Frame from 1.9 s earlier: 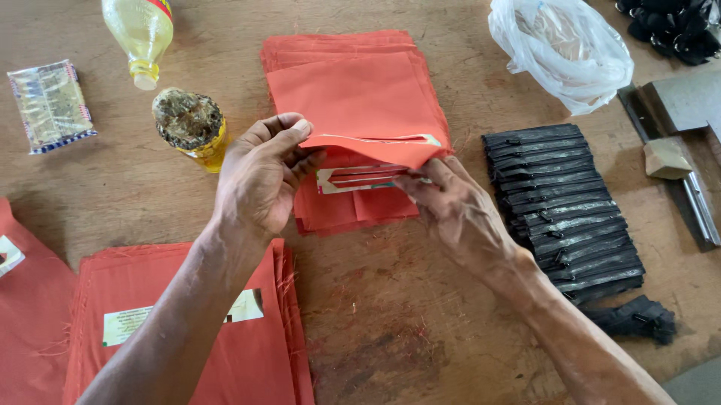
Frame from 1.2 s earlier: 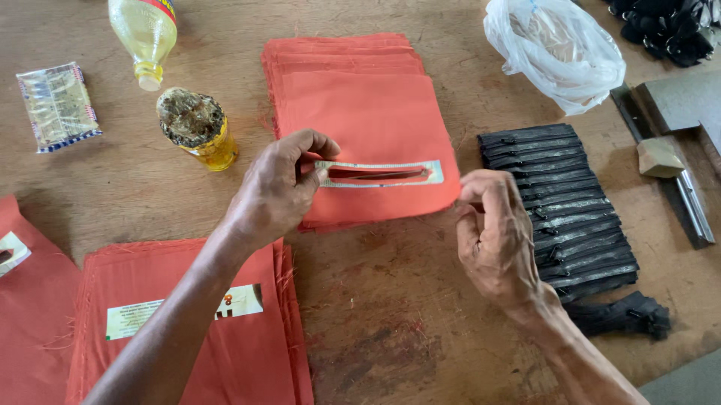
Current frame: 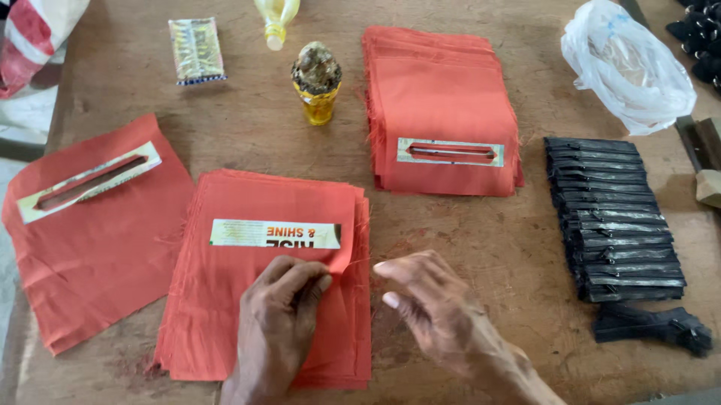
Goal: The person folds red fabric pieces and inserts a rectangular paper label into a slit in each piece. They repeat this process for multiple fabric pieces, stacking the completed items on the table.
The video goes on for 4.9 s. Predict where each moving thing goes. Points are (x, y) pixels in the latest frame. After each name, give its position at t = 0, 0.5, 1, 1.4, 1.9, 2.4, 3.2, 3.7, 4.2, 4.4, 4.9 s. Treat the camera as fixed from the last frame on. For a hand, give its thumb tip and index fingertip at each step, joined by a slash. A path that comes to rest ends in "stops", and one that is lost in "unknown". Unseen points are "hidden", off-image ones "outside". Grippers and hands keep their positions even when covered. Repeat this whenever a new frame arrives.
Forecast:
red fabric piece with 'Rise & Shine' label: (265, 270) (122, 236) (367, 294) (506, 332) (465, 332) (452, 349) stops
left hand: (324, 278)/(322, 270) (115, 278)/(112, 277) (352, 292)/(333, 247) (439, 357)/(424, 264) (430, 333)/(404, 252) (396, 309)/(399, 278) (413, 309)/(418, 299) (417, 317)/(424, 304) (409, 323)/(416, 307) (408, 326)/(418, 310) (398, 323)/(418, 306)
right hand: (387, 299)/(381, 268) (352, 310)/(341, 285) (434, 291)/(429, 252) (595, 349)/(588, 298) (490, 312)/(486, 296) (437, 311)/(436, 291) (443, 321)/(434, 304) (452, 336)/(435, 311) (450, 337)/(435, 315) (448, 333)/(435, 313) (455, 325)/(438, 301)

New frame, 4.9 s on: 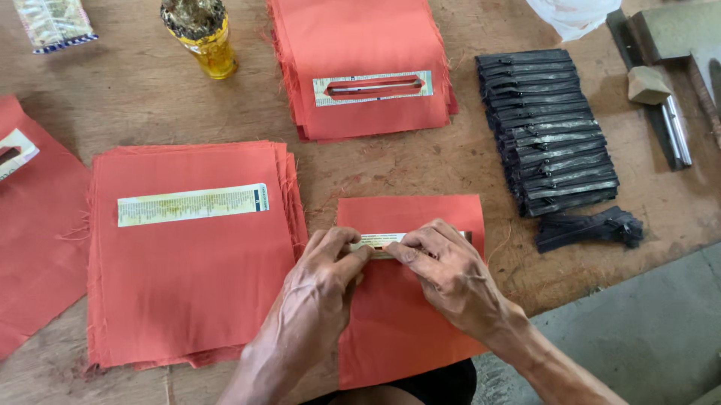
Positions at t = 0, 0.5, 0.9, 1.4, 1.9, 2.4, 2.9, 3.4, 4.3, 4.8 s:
left hand: (351, 274)/(369, 254) (360, 270)/(376, 250) (357, 274)/(372, 256) (353, 274)/(373, 258) (351, 261)/(365, 249) (368, 254)/(359, 231) (372, 256)/(356, 238) (371, 258)/(352, 240) (338, 262)/(353, 235) (345, 291)/(350, 278)
right hand: (411, 265)/(391, 245) (415, 264)/(387, 247) (411, 277)/(385, 253) (407, 278)/(385, 255) (410, 281)/(388, 256) (412, 277)/(387, 250) (426, 277)/(404, 249) (454, 280)/(428, 251) (471, 255)/(469, 242) (363, 232)/(348, 189)

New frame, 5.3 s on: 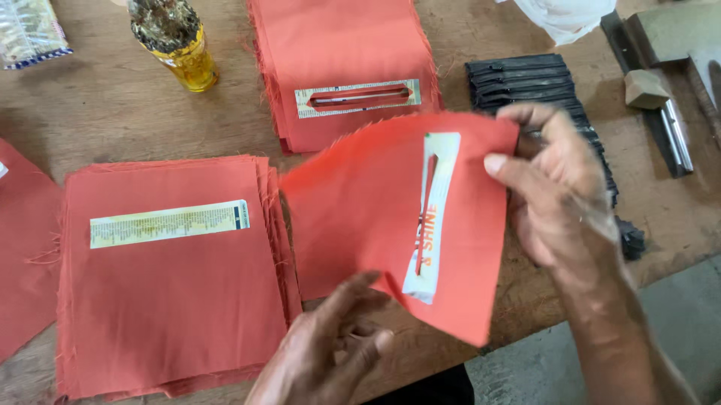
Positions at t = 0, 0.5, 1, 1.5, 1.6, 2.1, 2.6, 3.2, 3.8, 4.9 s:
red fabric piece with 'Rise & Shine' label: (400, 219) (396, 266) (397, 225) (396, 230) (394, 230) (395, 229) (396, 231) stops
left hand: (390, 333)/(377, 272) (380, 297)/(342, 233) (342, 280)/(337, 245) (335, 303)/(359, 259) (345, 296)/(361, 261) (360, 283)/(366, 268) (365, 285)/(368, 270) (350, 301)/(368, 277) (353, 301)/(365, 279) (340, 323)/(364, 278)
right hand: (497, 163)/(506, 121) (477, 290)/(475, 264) (456, 302)/(474, 273) (388, 282)/(378, 262) (391, 281)/(381, 260) (404, 284)/(383, 266) (397, 286)/(385, 267) (407, 299)/(384, 270) (410, 295)/(379, 272) (405, 309)/(383, 279)

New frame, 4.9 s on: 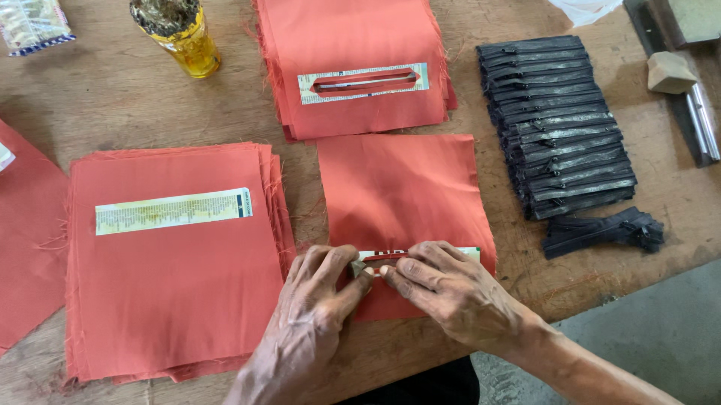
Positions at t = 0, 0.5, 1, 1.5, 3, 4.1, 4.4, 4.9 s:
left hand: (345, 314)/(370, 268) (348, 316)/(358, 282) (375, 325)/(383, 284) (391, 322)/(395, 271) (363, 334)/(360, 283) (365, 327)/(365, 280) (356, 312)/(356, 280) (342, 258)/(330, 256)
right hand: (411, 300)/(389, 270) (415, 297)/(387, 266) (437, 299)/(413, 266) (443, 308)/(415, 271) (491, 290)/(480, 270) (436, 281)/(447, 276) (467, 280)/(476, 276) (481, 262)/(482, 249)

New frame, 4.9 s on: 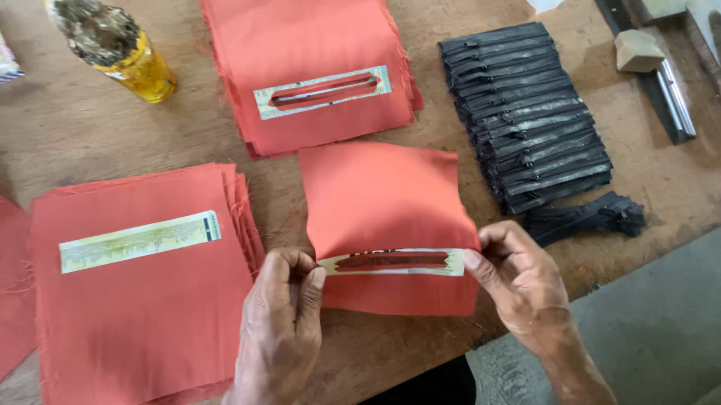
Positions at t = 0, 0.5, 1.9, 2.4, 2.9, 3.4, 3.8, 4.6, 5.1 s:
red fabric piece with 'Rise & Shine' label: (389, 227) (397, 233) (383, 242) (382, 238) (365, 238) (357, 243) (355, 234) (342, 240) (338, 239)
left hand: (321, 268)/(309, 268) (331, 268)/(335, 251) (333, 279)/(305, 260) (328, 266)/(297, 228) (311, 267)/(286, 248) (303, 267)/(276, 243) (308, 274)/(276, 245) (281, 271)/(249, 242) (279, 276)/(249, 247)
right hand: (464, 258)/(465, 245) (477, 243)/(498, 188) (466, 257)/(476, 206) (471, 255)/(470, 214) (441, 273)/(434, 234) (452, 269)/(428, 235) (429, 269)/(428, 234) (437, 262)/(421, 224) (409, 268)/(417, 235)

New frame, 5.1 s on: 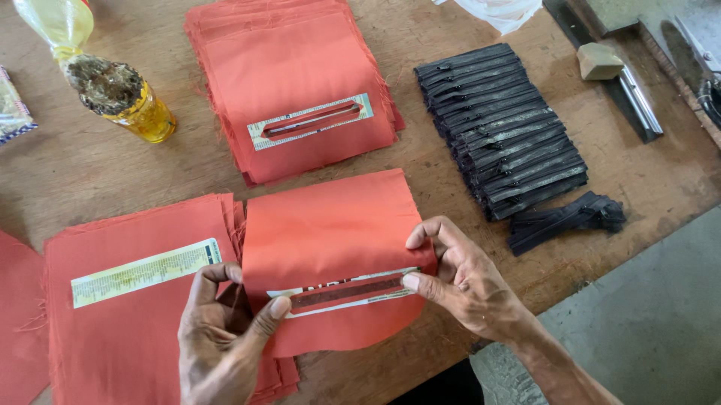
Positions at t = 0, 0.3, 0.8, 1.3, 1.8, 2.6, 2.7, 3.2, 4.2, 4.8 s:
red fabric piece with 'Rise & Shine' label: (335, 259) (326, 256) (318, 262) (343, 259) (359, 262) (359, 274) (344, 210) (302, 81) (286, 87) (286, 87)
red fabric piece with yellowish fine-print label: (141, 313) (141, 313) (141, 313) (141, 313) (141, 313) (141, 313) (141, 313) (141, 313) (172, 317) (41, 318)
left hand: (280, 299)/(250, 272) (241, 337)/(269, 251) (360, 289)/(346, 267) (337, 283)/(316, 256) (328, 278)/(316, 249) (310, 303)/(290, 224) (286, 264)/(241, 154) (277, 148)/(216, 54) (246, 310)/(238, 305) (18, 386)/(40, 381)
right hand: (406, 281)/(411, 249) (407, 276)/(416, 245) (386, 290)/(387, 250) (406, 287)/(413, 249) (427, 290)/(431, 255) (460, 263)/(444, 214) (471, 214)/(468, 144) (409, 111)/(393, 70) (341, 283)/(322, 261) (288, 325)/(268, 305)

